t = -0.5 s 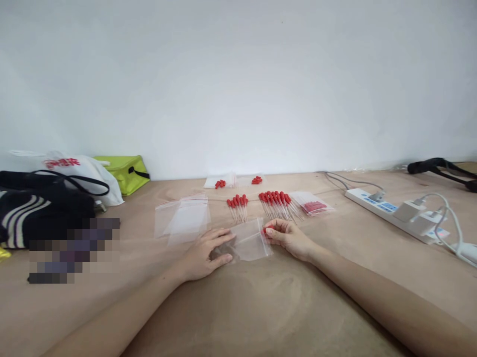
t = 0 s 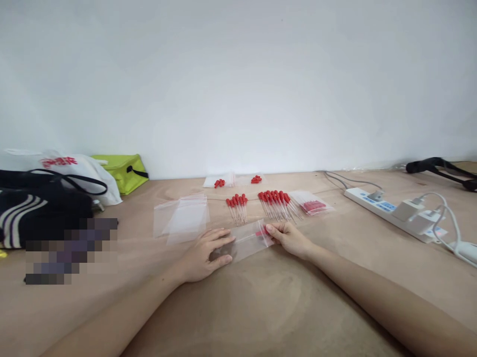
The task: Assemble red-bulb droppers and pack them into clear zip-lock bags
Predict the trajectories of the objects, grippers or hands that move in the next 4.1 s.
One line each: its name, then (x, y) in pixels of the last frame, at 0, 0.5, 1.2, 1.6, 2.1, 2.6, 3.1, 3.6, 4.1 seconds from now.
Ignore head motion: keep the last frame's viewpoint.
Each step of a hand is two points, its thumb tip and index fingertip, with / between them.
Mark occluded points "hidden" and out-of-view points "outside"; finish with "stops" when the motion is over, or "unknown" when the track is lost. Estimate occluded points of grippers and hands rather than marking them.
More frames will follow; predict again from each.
red-bulb dropper: (250, 238) (247, 242) (245, 248) stops
red-bulb dropper: hidden hidden hidden hidden (294, 206) (292, 204) (286, 219) (285, 222) (266, 231)
right hand: (265, 229)/(257, 238) (261, 241)/(266, 243) (259, 249)/(267, 248) (280, 213)/(277, 213) (292, 204)/(292, 203) (290, 203)/(291, 204) (283, 216)/(292, 197) (282, 216)/(292, 207) (269, 228)/(273, 228)

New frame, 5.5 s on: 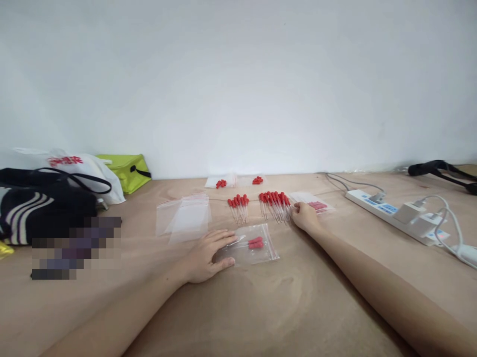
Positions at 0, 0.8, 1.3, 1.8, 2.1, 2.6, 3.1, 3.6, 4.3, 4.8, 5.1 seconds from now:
red-bulb dropper: (292, 209) (301, 205) (285, 217) (281, 221) (280, 222) (261, 233) (247, 237) (243, 240) stops
red-bulb dropper: hidden hidden hidden hidden hidden hidden hidden (290, 209) (293, 208) (280, 221) (281, 220)
right hand: (294, 210)/(292, 209) (296, 208)/(307, 190) (282, 213)/(290, 202) (281, 215)/(291, 213) (279, 218)/(289, 217) (262, 234)/(269, 231) (260, 231)/(259, 235) (289, 208)/(293, 203) (287, 208)/(304, 191) (278, 216)/(286, 207) (281, 214)/(288, 209)

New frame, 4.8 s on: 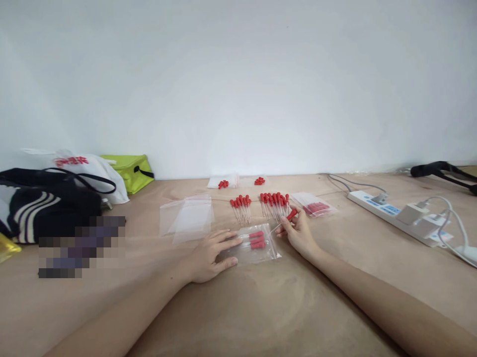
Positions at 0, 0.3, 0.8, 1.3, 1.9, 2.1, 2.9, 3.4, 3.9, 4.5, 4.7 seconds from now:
red-bulb dropper: (284, 221) (285, 220) (266, 230) (249, 236) stops
red-bulb dropper: hidden hidden hidden (289, 206) (288, 206) (288, 207) (299, 205) (284, 220) (281, 221) (280, 223) (268, 231)
right hand: (281, 216)/(289, 208) (285, 214)/(291, 210) (278, 219)/(278, 218) (268, 237)/(264, 224) (286, 213)/(286, 205) (286, 211)/(285, 209) (289, 212)/(309, 194) (282, 216)/(291, 205) (280, 218)/(288, 210) (278, 220)/(286, 215) (271, 225)/(272, 224)

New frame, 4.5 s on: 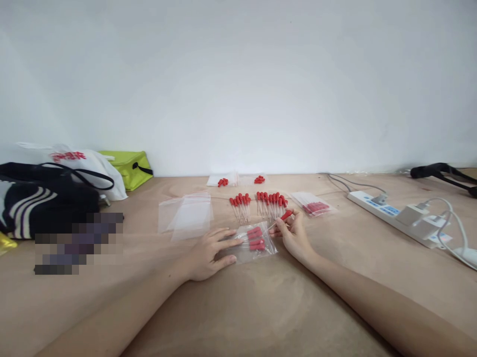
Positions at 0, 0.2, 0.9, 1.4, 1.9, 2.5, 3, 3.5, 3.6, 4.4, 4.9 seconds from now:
clear zip-lock bag: (247, 242) (247, 242) (247, 242) (247, 242) (249, 242) (257, 236) (262, 236) (308, 202) stops
clear zip-lock bag: (192, 218) (192, 218) (192, 218) (192, 218) (192, 218) (192, 218) (192, 218) (192, 218) (192, 218) (193, 219) (241, 241)
red-bulb dropper: (279, 222) (267, 230) (251, 235) (246, 232) (246, 233) hidden hidden hidden hidden hidden hidden
left hand: (234, 259)/(243, 241) (235, 259)/(243, 241) (235, 258)/(242, 239) (234, 258)/(241, 239) (235, 258)/(243, 240) (235, 259)/(242, 238) (235, 257)/(240, 238) (230, 247)/(233, 231) (230, 247)/(233, 231) (203, 230)/(206, 219) (234, 257)/(243, 242)
right hand: (277, 219)/(286, 214) (270, 224)/(271, 223) (264, 236)/(263, 228) (264, 233)/(261, 228) (261, 239)/(267, 242) (271, 219)/(277, 223) (277, 218)/(276, 228) (317, 201)/(314, 203) (314, 204)/(312, 204) (290, 216)/(290, 212) (291, 215)/(289, 213)

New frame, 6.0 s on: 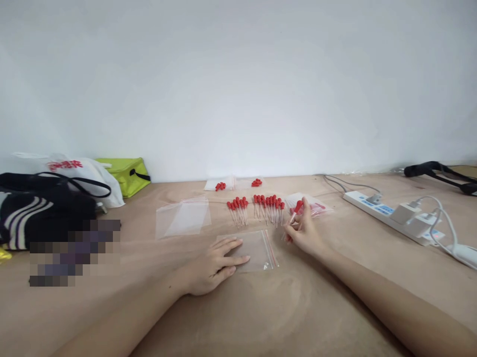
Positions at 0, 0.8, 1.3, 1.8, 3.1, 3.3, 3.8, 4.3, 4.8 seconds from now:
red-bulb dropper: (293, 216) (279, 228) (260, 245) (260, 247) (255, 252) (254, 251) (249, 253) (253, 250) (253, 250)
red-bulb dropper: hidden hidden hidden hidden hidden hidden (282, 212) (281, 208) (279, 200)
left hand: (234, 269)/(250, 259) (235, 268)/(249, 257) (235, 268)/(247, 246) (233, 262)/(245, 249) (235, 265)/(244, 249) (235, 265)/(244, 249) (234, 264)/(241, 253) (235, 262)/(246, 249) (233, 261)/(245, 248)
right hand: (283, 224)/(302, 200) (277, 221)/(284, 212) (266, 247)/(270, 241) (266, 254)/(269, 245) (264, 255)/(263, 252) (263, 254)/(262, 255) (264, 256)/(268, 257) (277, 199)/(278, 199) (279, 187)/(278, 191)

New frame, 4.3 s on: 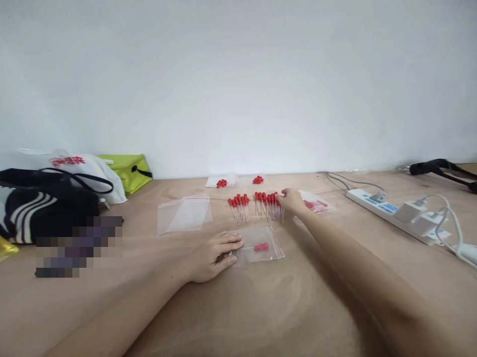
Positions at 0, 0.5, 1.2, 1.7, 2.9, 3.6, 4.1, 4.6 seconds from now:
red-bulb dropper: (282, 205) (281, 197) (283, 223) (258, 235) (253, 238) stops
red-bulb dropper: hidden (283, 210) (283, 210) (283, 210) (282, 211) (291, 214) (292, 218) (289, 220)
left hand: (236, 258)/(246, 245) (233, 257)/(246, 244) (234, 259)/(242, 238) (236, 260)/(243, 235) (236, 261)/(247, 247) (235, 260)/(247, 243) unknown
right hand: (278, 196)/(279, 196) (281, 184)/(280, 189) (291, 207)/(296, 211) (270, 233)/(271, 231) (273, 202)/(274, 200) (294, 207)/(300, 201) (296, 209)/(301, 203) (291, 215)/(298, 210)

